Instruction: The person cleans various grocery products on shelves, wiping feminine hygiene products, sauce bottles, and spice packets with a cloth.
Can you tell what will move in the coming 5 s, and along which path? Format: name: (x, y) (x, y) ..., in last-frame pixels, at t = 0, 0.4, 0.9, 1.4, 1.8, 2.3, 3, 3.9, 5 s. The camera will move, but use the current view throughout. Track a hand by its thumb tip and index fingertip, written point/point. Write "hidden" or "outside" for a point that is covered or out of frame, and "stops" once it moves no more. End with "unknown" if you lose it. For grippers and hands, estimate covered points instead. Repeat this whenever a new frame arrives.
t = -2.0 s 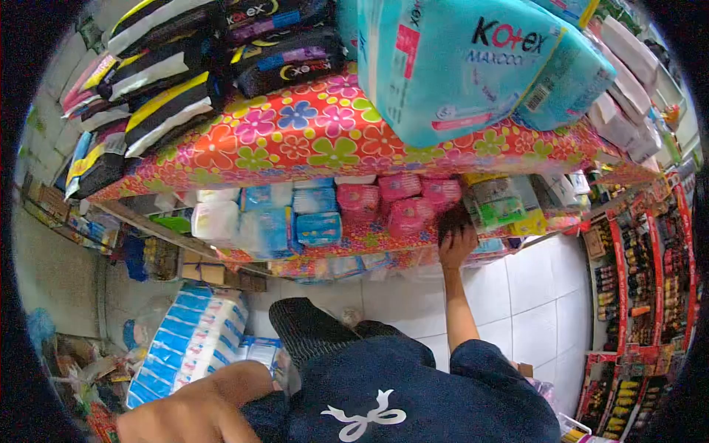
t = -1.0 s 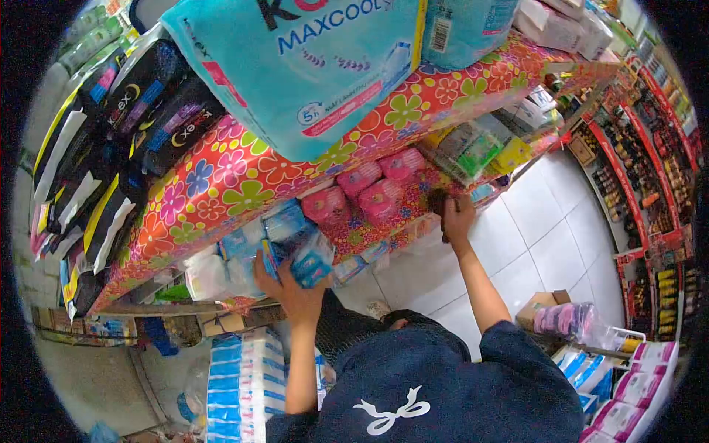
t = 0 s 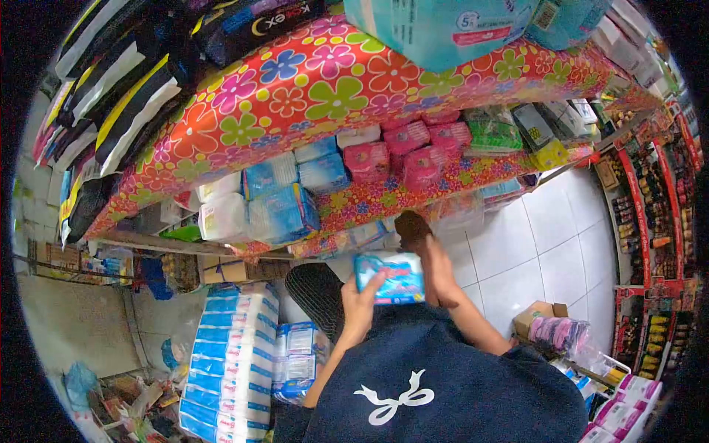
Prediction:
brown cloth: (413, 233) (380, 262) (395, 255) (375, 300) (383, 276) (388, 279) (412, 270) (366, 198) (429, 206)
small blue sanitary pad pack: (390, 278) (363, 283) (391, 302) (361, 315) (381, 324) (364, 311) (392, 287) (337, 202) (337, 202)
left hand: (379, 274)/(379, 269) (351, 266)/(354, 261) (360, 278)/(370, 280) (368, 316)/(345, 264) (368, 326)/(340, 262) (383, 322)/(328, 304) (374, 287)/(343, 254) outside (351, 251)/(349, 252)
right hand: (423, 242)/(411, 240) (386, 280)/(377, 257) (407, 253)/(390, 265) (389, 311)/(370, 270) (396, 284)/(384, 263) (399, 287)/(378, 291) (412, 282)/(394, 274) (352, 212)/(367, 187) (420, 213)/(442, 192)

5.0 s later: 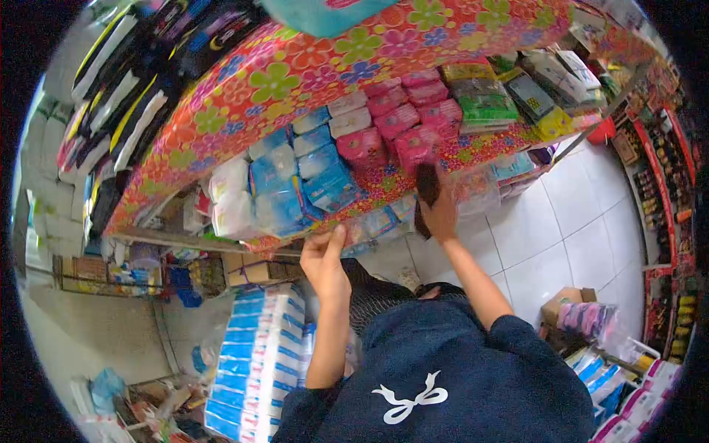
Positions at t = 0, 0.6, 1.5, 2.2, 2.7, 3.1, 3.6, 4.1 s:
brown cloth: (428, 186) (435, 186) (413, 198) (464, 35) (531, 41) (363, 109) (206, 164) (393, 90)
left hand: (337, 228)/(336, 230) (229, 157)/(252, 119) (250, 157)/(250, 143) (253, 161)/(251, 157) (252, 163)/(252, 157) (269, 166)/(267, 161) (263, 158)/(244, 140) (263, 165)/(265, 163)
right hand: (419, 194)/(439, 170) (428, 190)/(442, 165) (402, 199)/(427, 175) (454, 69)/(478, 19) (525, 64)/(558, 31) (336, 129)/(365, 71) (233, 180)/(189, 162) (393, 111)/(391, 73)

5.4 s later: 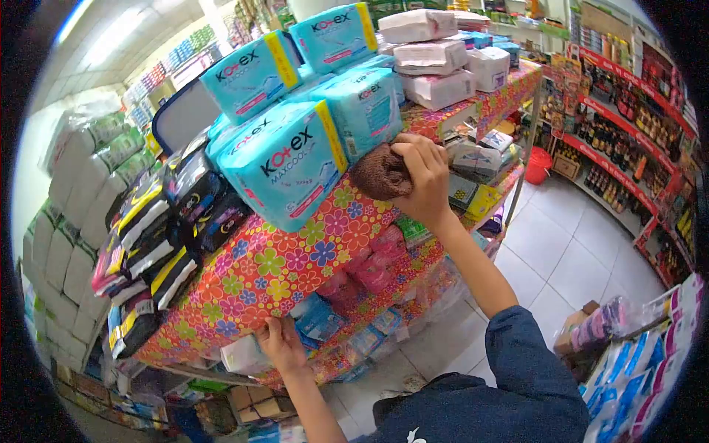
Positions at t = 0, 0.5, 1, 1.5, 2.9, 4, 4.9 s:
brown cloth: (381, 173) (379, 171) (384, 173) (395, 173) (192, 366) (251, 271) (228, 293)
left hand: (268, 319)/(266, 313) (268, 319)/(266, 312) (270, 315)/(270, 313) (271, 314)/(270, 313) (194, 358)/(195, 357) (200, 360)/(197, 360) (195, 361)/(189, 354)
right hand: (377, 188)/(399, 147) (378, 184)/(397, 150) (376, 172)/(394, 148) (389, 179)/(397, 154) (205, 367)/(192, 349) (251, 263)/(241, 241) (234, 297)/(219, 268)

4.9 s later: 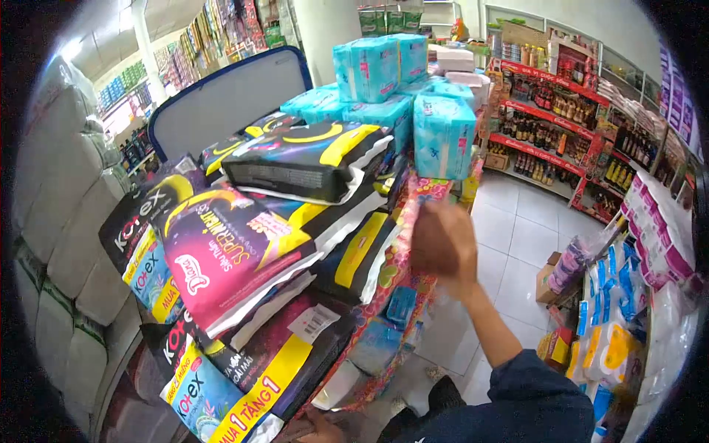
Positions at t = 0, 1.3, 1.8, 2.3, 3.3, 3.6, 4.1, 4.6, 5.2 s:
brown cloth: (434, 241) (502, 327) (515, 246) (527, 200) (518, 142) (516, 121) (504, 149) (506, 156) (500, 144)
left hand: (313, 406)/(295, 405) (494, 324)/(490, 322) (502, 258)/(499, 263) (521, 216)/(520, 220) (505, 148)/(505, 154) (509, 119)/(510, 124) (500, 145)/(499, 151) (507, 154)/(508, 160) (498, 141)/(497, 146)
right hand: (427, 252)/(434, 211) (522, 315)/(515, 306) (539, 223)/(528, 213) (545, 184)/(538, 183) (526, 129)/(525, 131) (513, 119)/(513, 119) (531, 126)/(534, 125) (534, 125)/(538, 126) (539, 127)/(542, 130)

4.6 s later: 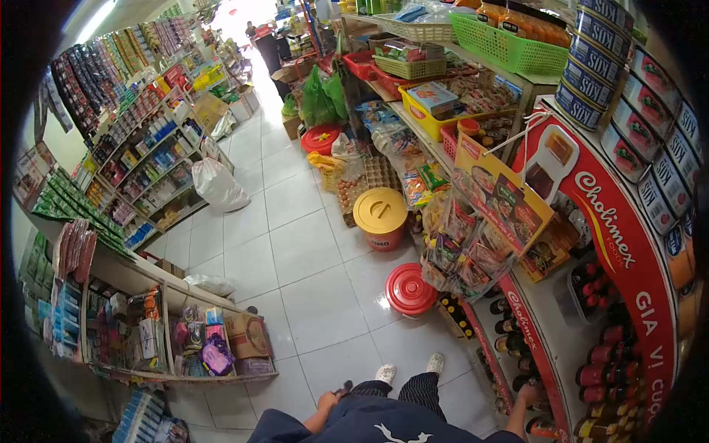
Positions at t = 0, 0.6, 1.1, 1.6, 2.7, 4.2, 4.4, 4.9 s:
brown cloth: (343, 390) (344, 374) (338, 374) outside outside outside outside outside
dark oyster sauce bottle with red cap: (525, 383) (529, 400) (517, 391) outside outside outside outside outside
left hand: (341, 393)/(335, 398) (341, 367)/(336, 368) (336, 367)/(330, 371) outside outside outside outside outside
right hand: (529, 382)/(538, 386) (544, 382)/(544, 390) (529, 391)/(534, 397) outside outside outside outside/(530, 441) (550, 433)/(536, 433)

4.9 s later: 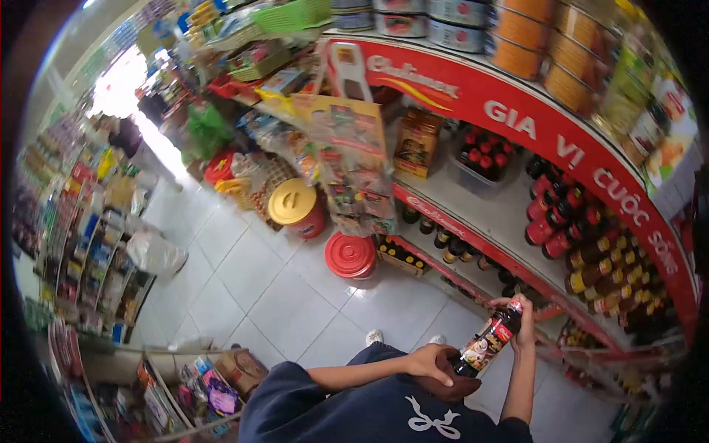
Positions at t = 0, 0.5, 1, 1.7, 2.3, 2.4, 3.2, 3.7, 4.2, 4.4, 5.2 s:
brown cloth: (449, 381) (476, 316) (495, 378) (469, 370) (489, 345) (475, 353) (423, 371) (433, 362) (434, 363) (425, 362) (414, 315)
dark oyster sauce bottle with red cap: (487, 342) (498, 365) (493, 375) (495, 366) (477, 352) (483, 348) (495, 351) (496, 366) (495, 382) (483, 374) (460, 323)
left hand: (448, 384)/(456, 351) (480, 316)/(482, 312) (503, 373)/(505, 359) (482, 363)/(485, 360) (508, 332)/(509, 328) (483, 328)/(492, 342) (438, 361)/(439, 360) (450, 388)/(466, 358) (442, 366)/(452, 363) (444, 371)/(450, 364) (443, 321)/(443, 319)
right hand: (524, 295)/(509, 303) (538, 322)/(526, 325) (538, 336)/(529, 329) (532, 326)/(519, 330) (521, 305)/(510, 306) (522, 304)/(508, 306) (535, 320)/(528, 319) (535, 349)/(528, 345) (522, 388)/(530, 383) (499, 379)/(512, 375) (463, 347)/(473, 327)

